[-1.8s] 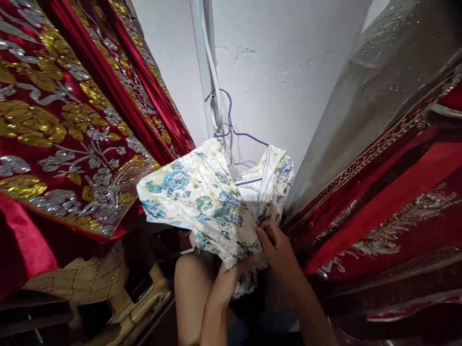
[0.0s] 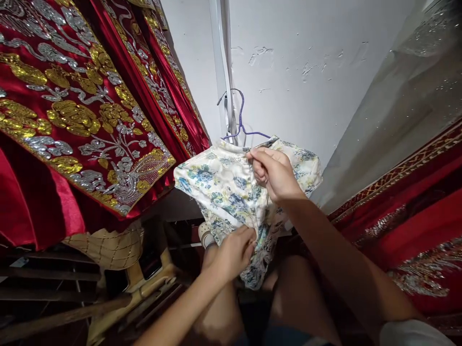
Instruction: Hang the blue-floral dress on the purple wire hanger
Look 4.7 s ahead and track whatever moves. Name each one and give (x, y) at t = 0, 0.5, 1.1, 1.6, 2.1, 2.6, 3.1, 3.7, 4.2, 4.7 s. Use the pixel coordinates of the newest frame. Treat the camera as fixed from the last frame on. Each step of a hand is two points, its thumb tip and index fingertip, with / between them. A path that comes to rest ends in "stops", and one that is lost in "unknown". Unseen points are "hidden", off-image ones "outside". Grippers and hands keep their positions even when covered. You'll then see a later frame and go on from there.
blue-floral dress: (242, 200) (248, 200) (247, 190) (256, 240) (252, 259) (234, 226) (227, 220) (251, 215) (265, 205) (256, 201)
purple wire hanger: (242, 137) (242, 137) (242, 137) (242, 137) (242, 137) (242, 137) (242, 137) (245, 148) (231, 139) (226, 148)
left hand: (251, 242)/(256, 248) (247, 150)/(244, 158) (178, 179)/(181, 186) (249, 205)/(253, 216) (245, 221)/(256, 231) (203, 228)/(194, 236) (168, 205)/(172, 209) (193, 164)/(203, 155) (179, 156)/(181, 165) (187, 179)/(180, 169)
right hand: (251, 145)/(249, 157) (247, 158)/(251, 167) (251, 201)/(258, 210) (267, 207)/(262, 228) (260, 253)/(246, 250) (256, 170)/(250, 156) (263, 174)/(268, 183) (292, 176)/(303, 144) unknown

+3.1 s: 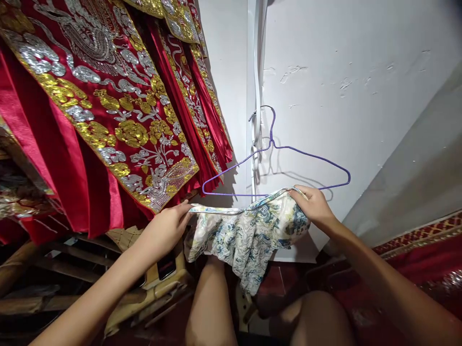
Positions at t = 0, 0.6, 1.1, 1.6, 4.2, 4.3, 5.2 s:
blue-floral dress: (248, 235) (274, 235) (291, 226) (281, 220) (244, 230) (239, 228) (260, 221)
purple wire hanger: (273, 165) (270, 165) (258, 154) (251, 161) stops
left hand: (193, 211)/(196, 215) (220, 175)/(229, 166) (207, 166)/(208, 174) (212, 188)/(206, 177) unknown
right hand: (290, 191)/(295, 202) (325, 197)/(341, 162) unknown

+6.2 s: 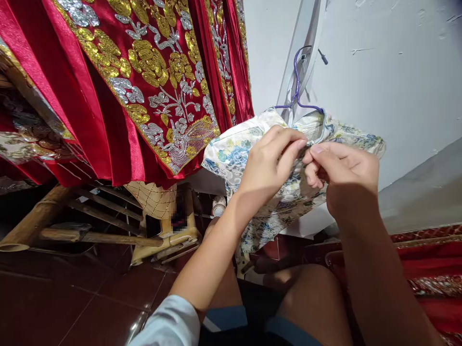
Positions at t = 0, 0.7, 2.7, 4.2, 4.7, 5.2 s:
blue-floral dress: (289, 183) (275, 178) (287, 212) (264, 199) (298, 187) (286, 192)
purple wire hanger: (297, 109) (297, 109) (297, 109) (301, 130) (290, 105) (288, 104)
left hand: (306, 140)/(308, 144) (205, 144)/(213, 149) (258, 245)/(247, 243) (245, 122)/(253, 122) (237, 115)/(236, 114) (236, 119)/(236, 122)
right hand: (310, 148)/(306, 162) (288, 198)/(293, 215) (313, 172)/(310, 148) (307, 171)/(300, 168) (371, 133)/(366, 149) (403, 140)/(365, 143)

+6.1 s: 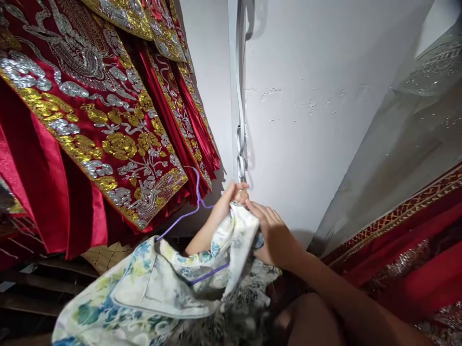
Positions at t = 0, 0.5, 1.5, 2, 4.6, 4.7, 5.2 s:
blue-floral dress: (188, 288) (237, 215) (235, 230) (246, 220) (262, 276) (259, 279) (237, 248)
purple wire hanger: (196, 223) (244, 144) (248, 175) stops
left hand: (237, 180)/(247, 187) (211, 214)/(213, 207) (243, 266)/(236, 252) (250, 265)/(252, 265) (274, 240)/(276, 225) (259, 234)/(259, 221) (193, 237)/(188, 247)
right hand: (252, 242)/(246, 201) (282, 184)/(290, 166) (264, 256)/(268, 274) (256, 266)/(263, 274) unknown

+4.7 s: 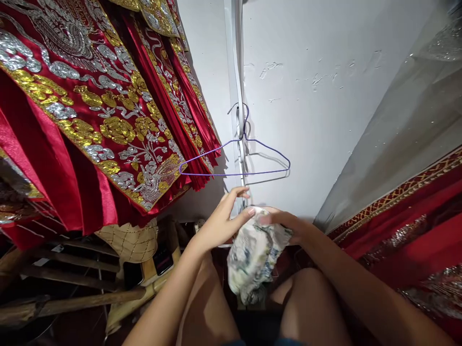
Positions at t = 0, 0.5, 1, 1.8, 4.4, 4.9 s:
blue-floral dress: (254, 252) (236, 228) (241, 211) (244, 230) (224, 226) (242, 216)
purple wire hanger: (240, 156) (240, 156) (240, 156) (257, 155) hidden (236, 156)
left hand: (255, 212)/(256, 202) (194, 218)/(190, 227) (188, 180)/(187, 188) (209, 157)/(216, 154) unknown
right hand: (256, 219)/(249, 225) (253, 176)/(251, 172) (270, 178)/(281, 187) (281, 191)/(276, 166) (278, 281)/(255, 265) (264, 232)/(263, 246)

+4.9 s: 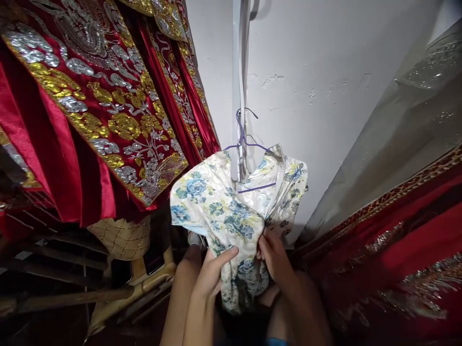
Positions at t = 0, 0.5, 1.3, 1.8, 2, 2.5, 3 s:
blue-floral dress: (238, 216) (248, 206) (239, 215) (233, 207) (241, 201) (257, 241) (252, 261)
left hand: (237, 245)/(236, 230) (247, 250)/(249, 244) (234, 199)/(237, 191) (194, 155)/(198, 165) unknown
right hand: (258, 233)/(257, 247) (245, 248)/(247, 267) (247, 174)/(247, 184) (251, 204)/(252, 213) (249, 220)/(248, 232) (266, 224)/(253, 233) (262, 203)/(254, 196)

